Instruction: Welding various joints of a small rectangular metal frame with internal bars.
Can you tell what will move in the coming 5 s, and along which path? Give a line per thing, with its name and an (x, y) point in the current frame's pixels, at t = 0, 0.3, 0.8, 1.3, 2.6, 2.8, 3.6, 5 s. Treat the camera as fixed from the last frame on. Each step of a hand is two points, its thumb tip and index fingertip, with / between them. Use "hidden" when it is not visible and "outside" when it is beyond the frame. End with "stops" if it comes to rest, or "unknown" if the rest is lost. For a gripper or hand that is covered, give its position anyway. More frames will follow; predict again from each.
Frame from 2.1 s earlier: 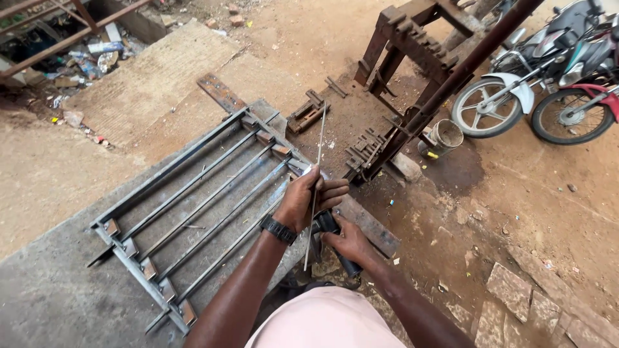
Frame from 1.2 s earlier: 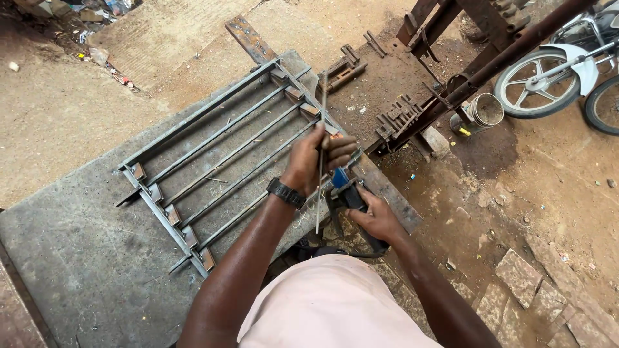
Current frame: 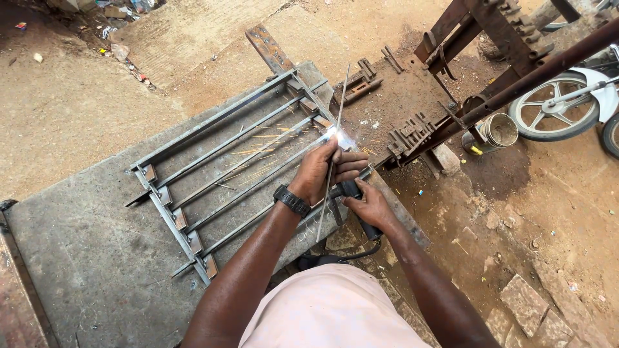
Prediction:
blue and black electrode holder: (351, 190) (351, 189) (350, 188) (352, 187) (324, 164) (332, 169) (337, 165) (338, 168)
long thin welding rod: (334, 155) (333, 155) (333, 154) (337, 151) (278, 146) (307, 136) (313, 138) (319, 183)
left hand: (329, 135)/(334, 159) (329, 134)/(333, 160) (329, 132)/(333, 159) (332, 131)/(339, 156) (257, 116)/(273, 132) (297, 120)/(306, 141) (308, 118)/(313, 142) (322, 121)/(327, 145)
right hand: (344, 201)/(353, 183) (345, 200)/(357, 179) (344, 199)/(355, 178) (346, 199)/(357, 177) (321, 177)/(333, 151) (324, 176)/(331, 159) (330, 170)/(337, 160) (329, 176)/(326, 171)

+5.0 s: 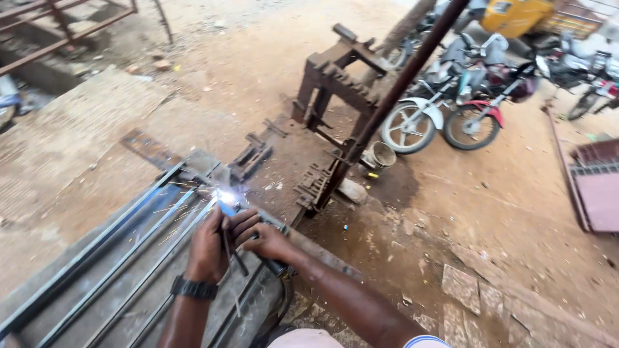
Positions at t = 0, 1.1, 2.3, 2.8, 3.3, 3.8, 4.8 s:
blue and black electrode holder: (251, 237) (221, 222) (233, 215) (227, 212) (218, 217) (217, 216) (209, 204)
long thin welding rod: (230, 266) (136, 240) (191, 191) (178, 189) (172, 191) (170, 190) (143, 175)
left hand: (213, 205)/(225, 227) (104, 230)/(133, 233) (178, 181)/(195, 195) (168, 176)/(183, 193) (163, 179)/(178, 187) (162, 178)/(174, 193) (130, 166)/(148, 184)
right hand: (245, 249)/(241, 244) (221, 235)/(220, 211) (229, 225)/(233, 215) (224, 224)/(230, 203) (211, 226)/(214, 220) (210, 225)/(213, 216) (200, 211)/(204, 205)

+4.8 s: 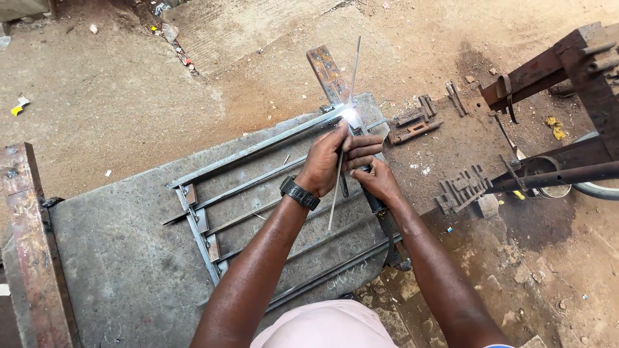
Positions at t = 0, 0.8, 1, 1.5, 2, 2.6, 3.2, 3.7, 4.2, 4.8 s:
blue and black electrode holder: (364, 169) (364, 168) (364, 168) (364, 167) (363, 166) (365, 168) (384, 219) (512, 309) outside (512, 198)
long thin welding rod: (344, 134) (342, 134) (341, 136) (342, 135) (342, 135) (347, 140) (306, 212) (367, 283) outside outside
left hand: (337, 119)/(344, 146) (336, 117)/(344, 144) (335, 117)/(343, 144) (335, 116)/(344, 144) (337, 115)/(345, 143) (343, 123)/(353, 143) (284, 196)/(306, 206) (350, 266)/(370, 279) outside outside
right hand: (353, 173)/(357, 166) (353, 172)/(357, 165) (354, 172)/(357, 165) (353, 172)/(356, 166) (353, 171)/(355, 165) (354, 170)/(358, 163) (391, 248)/(391, 211) (520, 316)/(512, 290) outside (528, 218)/(505, 174)

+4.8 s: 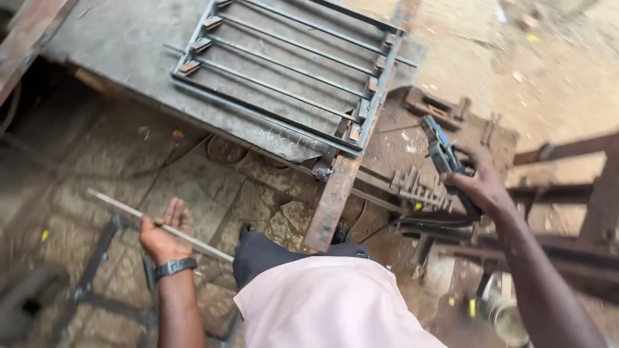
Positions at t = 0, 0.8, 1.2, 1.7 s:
blue and black electrode holder: (447, 164) (421, 149) (424, 142) (428, 139)
long thin welding rod: (161, 225) outside outside outside
left hand: (142, 219)/(162, 219) outside outside outside
right hand: (444, 181)/(460, 147) (427, 165)/(420, 133) (431, 157)/(419, 126) (433, 155)/(420, 123)

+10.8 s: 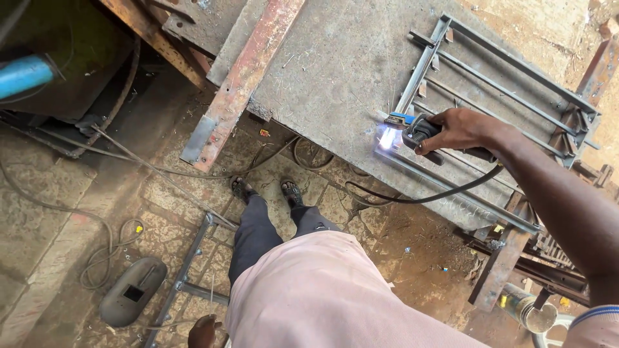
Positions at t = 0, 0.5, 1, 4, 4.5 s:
blue and black electrode holder: (424, 131) (420, 135) (416, 136) (440, 58) (438, 58)
long thin welding rod: (212, 314) (195, 302) (192, 294) hidden hidden
left hand: (214, 313)/(217, 312) (198, 307)/(200, 306) (195, 300)/(197, 301) unknown
right hand: (420, 155)/(429, 140) (416, 157)/(428, 143) (415, 156)/(424, 138) (435, 72)/(456, 46) (431, 71)/(452, 46)

